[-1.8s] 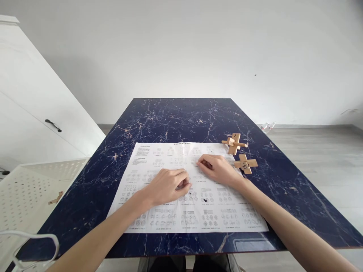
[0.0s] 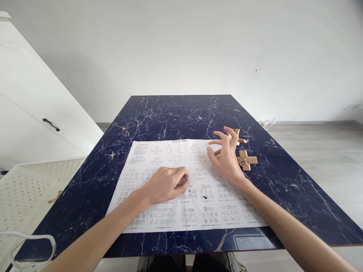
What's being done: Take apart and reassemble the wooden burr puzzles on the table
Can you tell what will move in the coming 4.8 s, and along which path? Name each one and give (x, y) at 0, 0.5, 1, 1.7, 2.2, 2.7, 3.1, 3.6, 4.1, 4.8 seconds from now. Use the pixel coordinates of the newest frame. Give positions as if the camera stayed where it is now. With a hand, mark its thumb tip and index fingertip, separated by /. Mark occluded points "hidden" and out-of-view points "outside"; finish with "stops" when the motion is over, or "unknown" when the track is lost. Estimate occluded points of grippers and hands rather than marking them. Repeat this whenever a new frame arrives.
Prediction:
wooden burr puzzle of flat slotted slats: (236, 138) (227, 134) (199, 143) (182, 164) (181, 166) (180, 168) (181, 169) (182, 171) (183, 170) (180, 171)
left hand: (186, 181)/(185, 183) (186, 181)/(184, 183) (185, 167)/(177, 156) (193, 187)/(187, 149) (194, 191)/(189, 153) (190, 185)/(188, 152) (191, 187)/(188, 151) (191, 191)/(191, 153) (194, 195)/(192, 152) (192, 197)/(190, 152)
right hand: (209, 148)/(211, 135) (211, 148)/(217, 138) (209, 149)/(212, 149) (191, 168)/(188, 160) (193, 170)/(190, 162) (191, 171)/(187, 162) (192, 171)/(186, 167) (192, 173)/(187, 170) (190, 175)/(182, 169) (190, 174)/(185, 167)

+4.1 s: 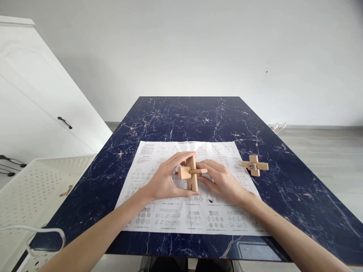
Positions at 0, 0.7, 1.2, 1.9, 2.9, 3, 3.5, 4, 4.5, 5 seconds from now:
wooden burr puzzle of flat slotted slats: (192, 172) (190, 172) (190, 174) (188, 172) (189, 172) (188, 171) (189, 168) (190, 168) (186, 161) (192, 171)
left hand: (200, 197)/(199, 154) (199, 199)/(198, 154) (198, 200)/(200, 155) (198, 194)/(194, 156) (198, 193)/(196, 160) (198, 193)/(196, 163) (198, 190)/(194, 156) (198, 194)/(195, 154) (195, 180)/(186, 147) (201, 200)/(195, 152)
right hand: (197, 177)/(189, 170) (197, 176)/(192, 169) (197, 178)/(190, 173) (199, 173)/(196, 175) (199, 172)/(197, 176) (200, 171)/(199, 175) (200, 166)/(199, 164) (197, 173)/(191, 171) (205, 162)/(205, 160) (203, 168)/(202, 171)

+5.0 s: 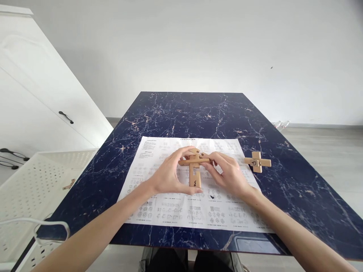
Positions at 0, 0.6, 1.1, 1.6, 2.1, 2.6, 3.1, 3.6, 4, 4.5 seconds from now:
wooden burr puzzle of flat slotted slats: (195, 165) (194, 169) (203, 152) (198, 153) (192, 158) (187, 164) (139, 145) (144, 146) stops
pale wooden cross puzzle of notched blocks: (257, 162) (257, 162) (257, 162) (257, 162) (257, 162) (257, 162) (257, 162) (257, 162) (253, 154) (249, 145)
left hand: (203, 194)/(197, 147) (200, 179)/(209, 152) (208, 187)/(219, 183) (186, 156)/(178, 171) (187, 159)/(183, 148) (197, 169)/(194, 154) (170, 147)/(168, 140) (190, 169)/(191, 170) stops
right hand: (205, 163)/(204, 166) (207, 159)/(205, 163) (213, 148)/(214, 156) (212, 151)/(211, 155) (205, 157)/(202, 158) (202, 161)/(199, 166) (202, 162)/(199, 167) (205, 160)/(202, 163) (241, 141)/(236, 139) (243, 141)/(242, 142)

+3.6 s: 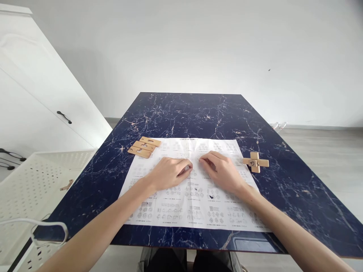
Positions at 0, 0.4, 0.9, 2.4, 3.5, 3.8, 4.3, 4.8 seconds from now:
pale wooden cross puzzle of notched blocks: (255, 162) (251, 154) (248, 146) (195, 152) (193, 165) (193, 165) (191, 161) (194, 165)
left hand: (190, 170)/(190, 171) (191, 169)/(190, 170) (190, 169)/(190, 170) (194, 155)/(191, 154) (197, 169)/(200, 171) (193, 162)/(202, 167) (198, 168)/(202, 164) (190, 151)/(197, 160)
right hand: (204, 160)/(201, 163) (239, 142)/(235, 140) (242, 142)/(241, 142) (204, 158)/(203, 161) (202, 171)/(197, 166) (200, 172)/(196, 165) (198, 172)/(200, 165) (204, 164)/(204, 164)

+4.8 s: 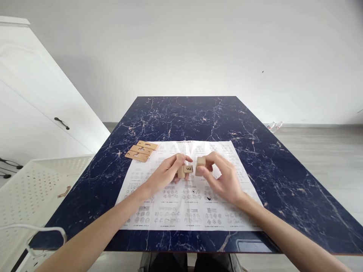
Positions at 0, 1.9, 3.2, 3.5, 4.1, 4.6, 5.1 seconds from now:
pale wooden cross puzzle of notched blocks: (190, 168) (200, 167) (168, 158) (166, 154) (163, 154) (155, 158) (155, 158)
left hand: (186, 155)/(193, 163) (187, 162)/(184, 164) (174, 159)/(173, 154) (167, 156)/(169, 155) (173, 155)/(166, 158) (195, 185)/(189, 187) (195, 184)/(188, 187)

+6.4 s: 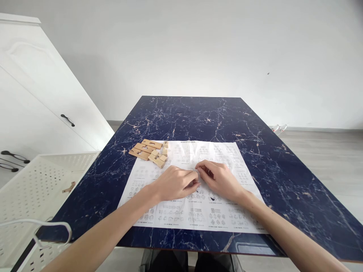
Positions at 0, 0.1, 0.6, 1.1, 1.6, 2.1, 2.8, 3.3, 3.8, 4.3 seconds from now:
wooden burr puzzle of flat slotted slats: (145, 150) (145, 150) (145, 150) (145, 150) (146, 152) (147, 154) (134, 196) (140, 203) (140, 199) (141, 197)
white printed instruction sheet: (190, 180) (190, 180) (190, 180) (190, 180) (190, 180) (190, 180) (190, 180) (196, 183) (198, 183) (201, 185)
left hand: (199, 183)/(192, 186) (199, 183)/(192, 186) (199, 183)/(192, 187) (199, 184)/(192, 187) (159, 138)/(161, 143) (146, 150)/(151, 142) (135, 188)/(140, 176) (138, 195)/(144, 182) (144, 194)/(144, 180) (147, 197)/(139, 187)
right hand: (200, 170)/(197, 173) (200, 170)/(196, 173) (200, 170)/(197, 173) (200, 169)/(196, 173) (200, 169)/(196, 172) (200, 169)/(196, 172) (200, 171)/(196, 173) (201, 172)/(197, 171) (198, 191)/(192, 191) (197, 197)/(192, 198)

